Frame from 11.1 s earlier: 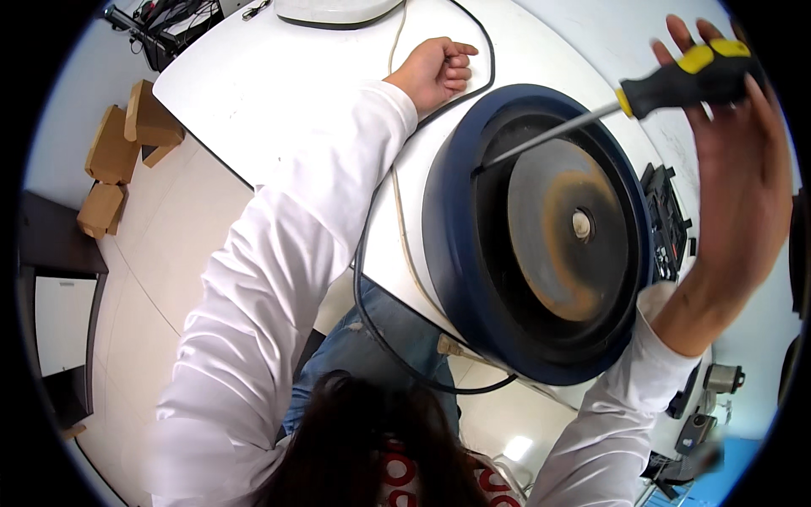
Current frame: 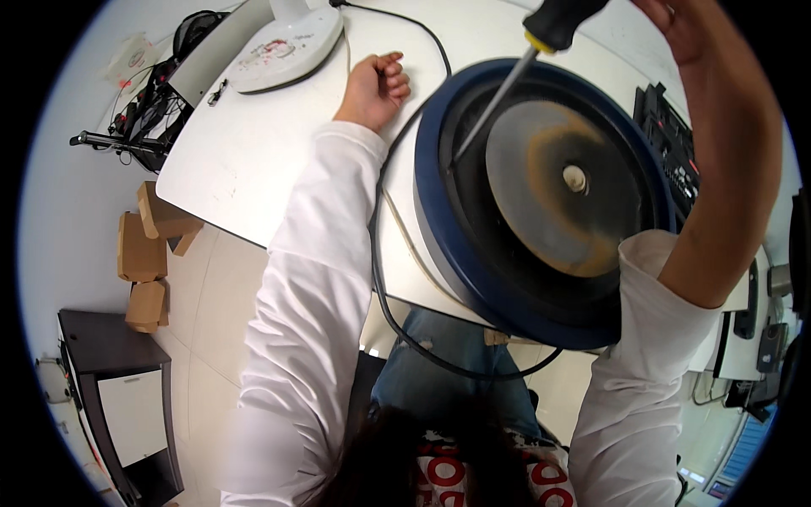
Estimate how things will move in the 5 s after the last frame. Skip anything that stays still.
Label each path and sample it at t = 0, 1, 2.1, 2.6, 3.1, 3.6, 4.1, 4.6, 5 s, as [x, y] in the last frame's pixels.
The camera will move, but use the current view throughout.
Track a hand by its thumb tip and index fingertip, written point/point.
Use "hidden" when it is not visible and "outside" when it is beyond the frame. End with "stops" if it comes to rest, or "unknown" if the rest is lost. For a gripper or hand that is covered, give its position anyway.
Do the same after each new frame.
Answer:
black and yellow screwdriver: hidden [548, 16] [746, 286] [668, 386] [678, 385] [679, 357] [669, 351] [663, 345] [671, 356]
small black screws: hidden hidden hidden hidden [459, 400] hidden hidden hidden [380, 109]
left hand: [388, 62]/[397, 55] [444, 173]/[436, 147] [501, 365]/[488, 341] [500, 394]/[498, 408] [453, 380]/[478, 361] [266, 251]/[271, 258] [375, 106]/[373, 107] [386, 90]/[383, 86] [352, 67]/[360, 59]

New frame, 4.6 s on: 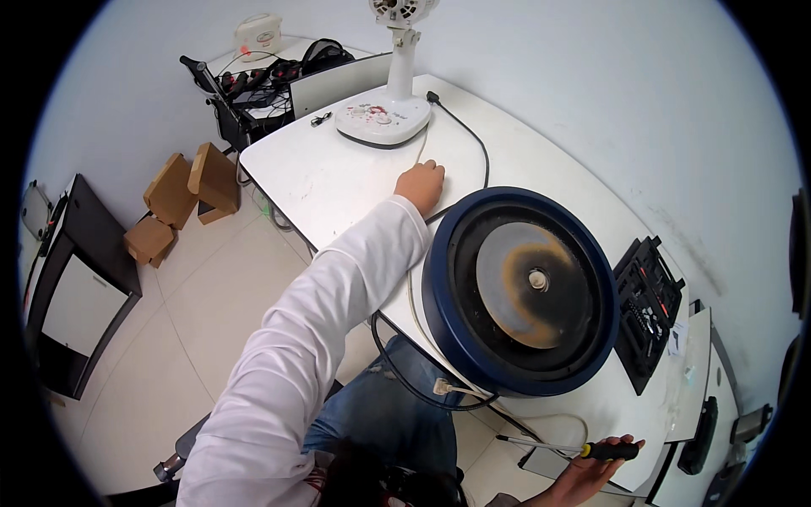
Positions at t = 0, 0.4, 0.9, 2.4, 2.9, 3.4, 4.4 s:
black and yellow screwdriver: [593, 450] [597, 455] [596, 473] [582, 464] [581, 458] [583, 458] [586, 449]
left hand: [438, 183]/[437, 179] [424, 156]/[432, 153] [511, 326]/[545, 274] [495, 328]/[547, 276] [508, 330]/[542, 273] [515, 325]/[537, 275] [540, 298]/[540, 277]
right hand: [619, 465]/[627, 440] [622, 468]/[644, 440] [626, 485]/[647, 459] [617, 481]/[635, 460] [615, 476]/[633, 455] [617, 474]/[635, 455] [620, 467]/[639, 448]

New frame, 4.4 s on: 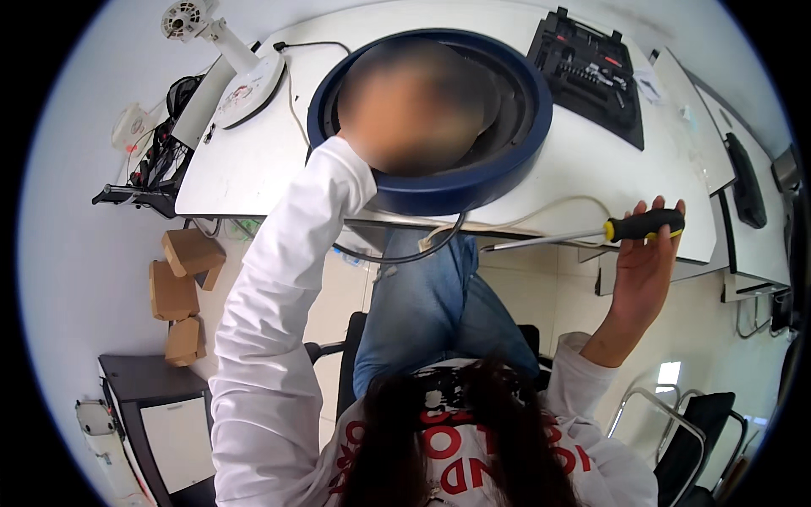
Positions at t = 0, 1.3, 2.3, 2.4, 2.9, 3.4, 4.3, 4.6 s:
left hand: [442, 108]/[436, 93] [433, 115]/[430, 78] [434, 100]/[430, 70] [434, 97]/[430, 70] [451, 110]/[439, 77] [449, 102]/[435, 66] [441, 91]/[424, 81] [455, 112]/[433, 88]
right hand: [667, 231]/[677, 203] [650, 225]/[663, 199] [660, 240]/[676, 213] [660, 242]/[675, 213] [661, 244]/[676, 216] [659, 239]/[675, 213] stops

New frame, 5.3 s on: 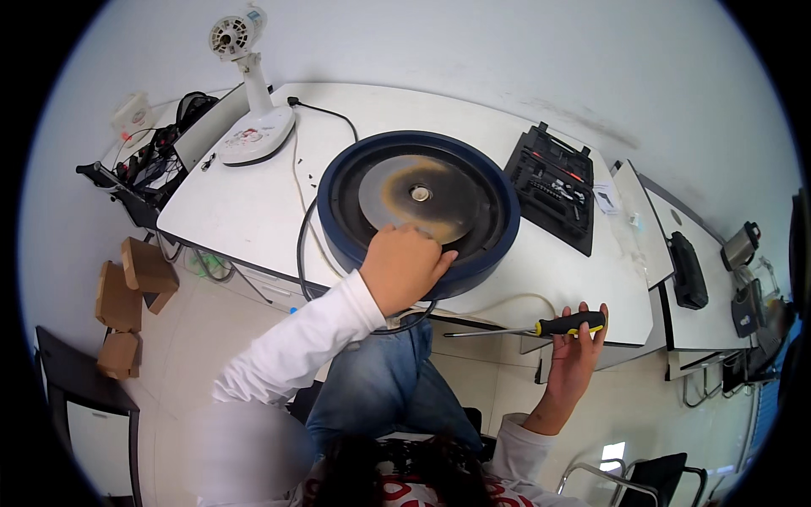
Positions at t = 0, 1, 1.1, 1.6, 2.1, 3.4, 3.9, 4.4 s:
black and yellow screwdriver: [546, 327] [545, 321] [545, 322] [546, 323] [541, 326] [551, 331] [558, 336] [634, 300]
left hand: [448, 257]/[425, 262] [456, 261]/[439, 265] [454, 260]/[439, 264] [455, 260]/[435, 254] [459, 258]/[433, 250] [453, 259]/[430, 254] [438, 243]/[424, 239] [422, 310]/[439, 270]
right hand: [585, 324]/[603, 305] [584, 317]/[600, 297] [584, 317]/[600, 298] [586, 320]/[603, 299] [583, 323]/[598, 300] [589, 329]/[600, 307] [593, 333]/[604, 309] [668, 282]/[683, 258]

